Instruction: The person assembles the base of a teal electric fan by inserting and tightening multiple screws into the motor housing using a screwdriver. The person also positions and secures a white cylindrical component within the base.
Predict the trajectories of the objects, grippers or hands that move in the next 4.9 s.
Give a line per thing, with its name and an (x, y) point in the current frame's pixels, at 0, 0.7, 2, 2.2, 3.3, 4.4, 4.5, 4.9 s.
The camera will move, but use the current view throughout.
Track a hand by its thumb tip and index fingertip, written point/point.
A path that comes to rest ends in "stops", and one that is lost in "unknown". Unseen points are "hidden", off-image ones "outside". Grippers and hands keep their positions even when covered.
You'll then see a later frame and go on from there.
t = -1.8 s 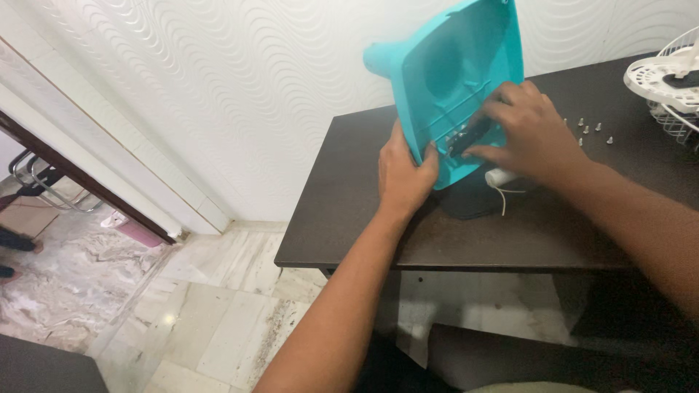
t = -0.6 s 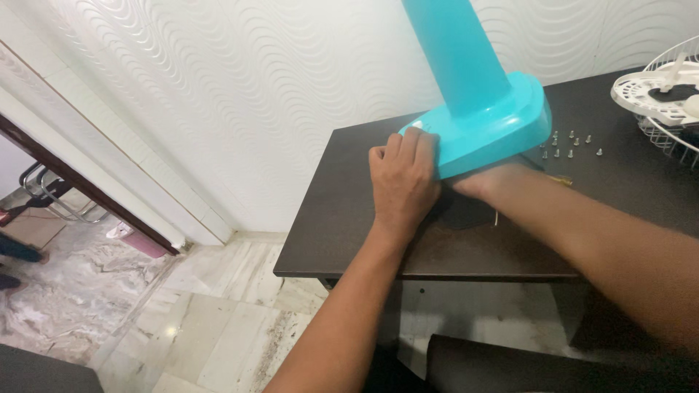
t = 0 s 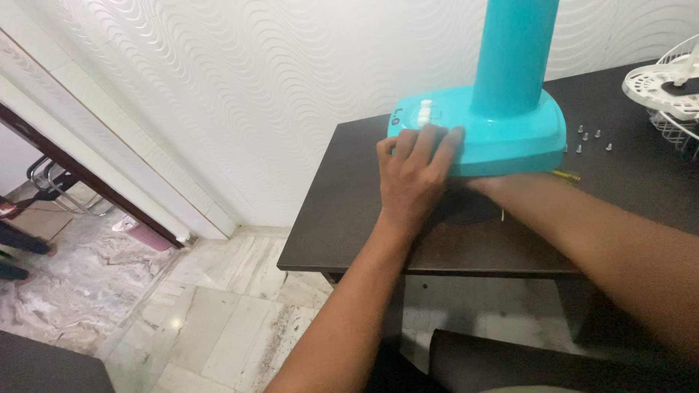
teal plastic fan base: (481, 129) (474, 125) (420, 89) (427, 89) (453, 90) (460, 91) stops
black switch block: (425, 111) (416, 111) (436, 126) (442, 127) (463, 131) (471, 131) stops
small silver screw: hidden hidden hidden hidden (499, 117) (530, 102) (524, 102) (552, 66)
left hand: (449, 142)/(456, 127) (430, 137)/(440, 122) (401, 132)/(385, 119) (407, 133)/(390, 120) (427, 134)/(417, 118) (438, 139)/(419, 106) (443, 138)/(423, 108) (442, 133)/(421, 108)
right hand: (455, 102)/(434, 107) (457, 107)/(435, 109) (542, 78)/(528, 84) (546, 91)/(519, 97) (508, 122)/(525, 113) (533, 101)/(536, 85) (521, 106)/(523, 93) (557, 62)/(553, 56)

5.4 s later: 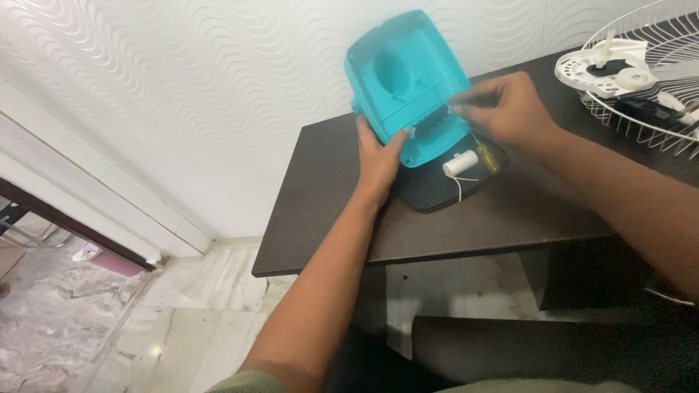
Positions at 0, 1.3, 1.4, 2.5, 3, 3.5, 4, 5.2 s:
teal plastic fan base: (412, 87) (424, 84) stops
small silver screw: (450, 107) (424, 135) (424, 135) (426, 136) (427, 135) (429, 135) (428, 134) (425, 129)
left hand: (405, 130)/(378, 110) (416, 136)/(395, 111) (416, 135)/(395, 110) (416, 136)/(395, 111) (418, 136)/(396, 111) (418, 137)/(396, 109) (418, 136)/(397, 109) (412, 132)/(391, 110)
right hand: (457, 111)/(453, 102) (432, 138)/(429, 127) (431, 137)/(430, 128) (432, 138)/(434, 131) (431, 139)/(435, 130) (436, 139)/(436, 130) (432, 137)/(437, 127) (486, 168)/(499, 149)

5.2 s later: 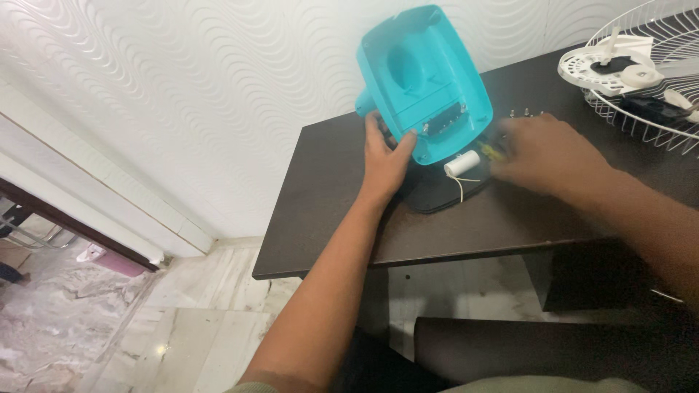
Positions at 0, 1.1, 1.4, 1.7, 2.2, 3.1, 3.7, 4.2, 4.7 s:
yellow-handled screwdriver: (491, 152) (470, 116) (469, 119) (466, 121) (466, 117) stops
right hand: (488, 166)/(501, 147) (495, 114)/(491, 105) (493, 117)/(489, 107) (485, 117)/(488, 108) (465, 128)/(475, 110) (462, 128)/(477, 110) (462, 128)/(475, 112) (460, 129)/(477, 112) (462, 127)/(470, 105)

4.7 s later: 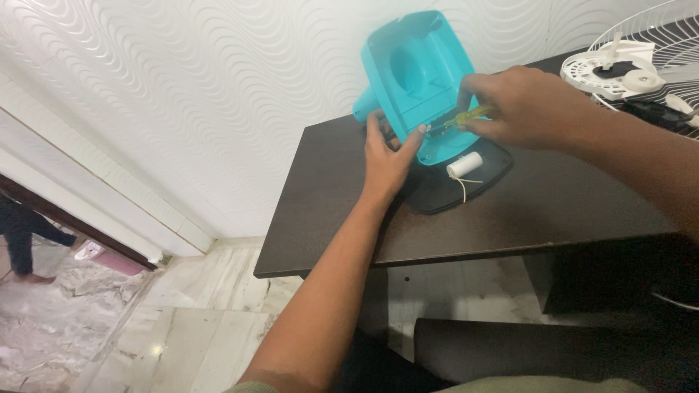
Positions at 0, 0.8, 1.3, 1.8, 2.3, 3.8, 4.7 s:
teal plastic fan base: (423, 88) (421, 89) (419, 92) (417, 95) (420, 96) (407, 103) (399, 101)
black switch block: (443, 122) (443, 123) (441, 127) (439, 129) (440, 131) (424, 144) (420, 134)
yellow-handled screwdriver: (467, 116) (475, 117) (475, 117) (466, 120) (460, 122) (425, 150) (489, 115)
small silver screw: (428, 128) (428, 129) (427, 133) (426, 135) (427, 137) (412, 149) (399, 147)
left hand: (421, 126)/(395, 107) (422, 126)/(395, 110) (416, 122)/(399, 116) (414, 124)/(399, 116) (415, 125)/(400, 122) (379, 122)/(389, 129) (371, 132)/(370, 124)
right hand: (464, 128)/(472, 107) (460, 135)/(474, 113) (457, 140)/(468, 116) (451, 139)/(464, 123) (452, 140)/(459, 126) (435, 157)/(444, 158) (472, 120)/(475, 107)

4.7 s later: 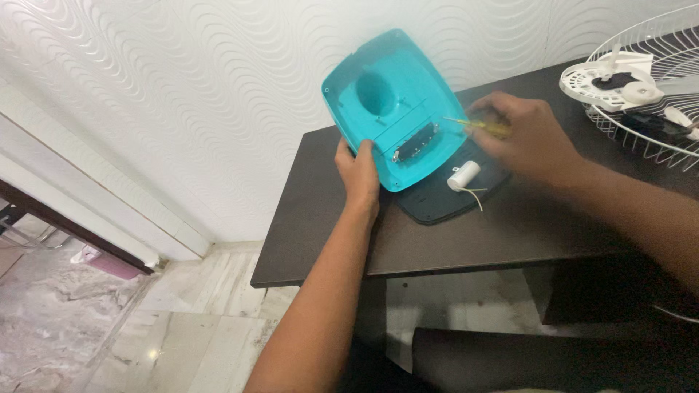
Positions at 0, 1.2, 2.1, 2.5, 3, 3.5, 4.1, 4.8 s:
teal plastic fan base: (395, 110) (403, 109) (403, 108) (402, 109) (391, 115) (394, 113) (397, 122) (391, 123)
black switch block: (416, 143) (421, 144) (420, 142) (416, 144) (410, 149) (412, 148) (414, 160) hidden
yellow-handled screwdriver: (484, 127) (481, 137) (497, 92) (491, 124) (468, 156) (467, 153) (475, 152) (446, 139)
white cylindrical capacitor with wires: (463, 176) (463, 176) (463, 176) (463, 176) (458, 179) (456, 167) (457, 142) (428, 142)
left hand: (367, 141)/(367, 132) (385, 147)/(386, 138) (383, 138)/(383, 133) (369, 129)/(368, 125) (359, 131)/(315, 114) (373, 131)/(343, 98) (374, 145)/(350, 106) (418, 159)/(417, 113)
right hand: (467, 131)/(470, 119) (474, 139)/(470, 134) (507, 100)/(503, 105) (478, 134)/(486, 132) (447, 186)/(464, 167) (455, 182)/(461, 152) (455, 163)/(461, 119) (431, 156)/(447, 116)

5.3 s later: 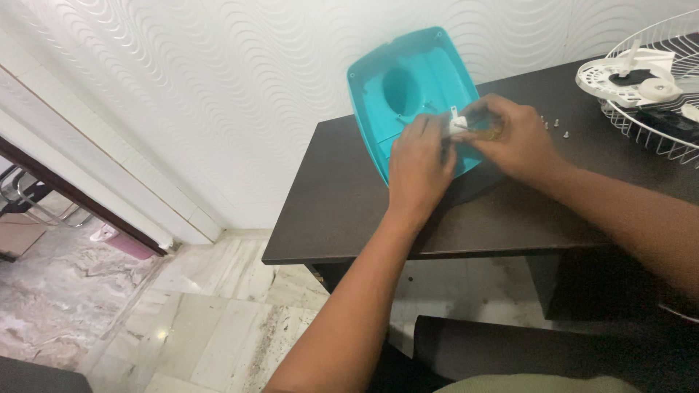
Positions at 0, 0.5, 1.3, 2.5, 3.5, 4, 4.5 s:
yellow-handled screwdriver: (486, 132) (501, 123) (505, 123) (506, 126) (602, 86) (574, 138) (580, 140)
white cylindrical capacitor with wires: (455, 124) (458, 119) (442, 107) (441, 123) (444, 122) (447, 121) (445, 128)
left hand: (451, 143)/(448, 114) (454, 131)/(448, 113) (450, 116)/(435, 91) (435, 138)/(436, 117) (439, 143)/(443, 113) (443, 138)/(442, 112) (453, 144)/(446, 125)
right hand: (457, 142)/(466, 118) (477, 118)/(476, 115) (479, 117)/(476, 129) (481, 120)/(480, 134) (579, 97)/(594, 82) (560, 150)/(580, 122) (577, 148)/(597, 146)

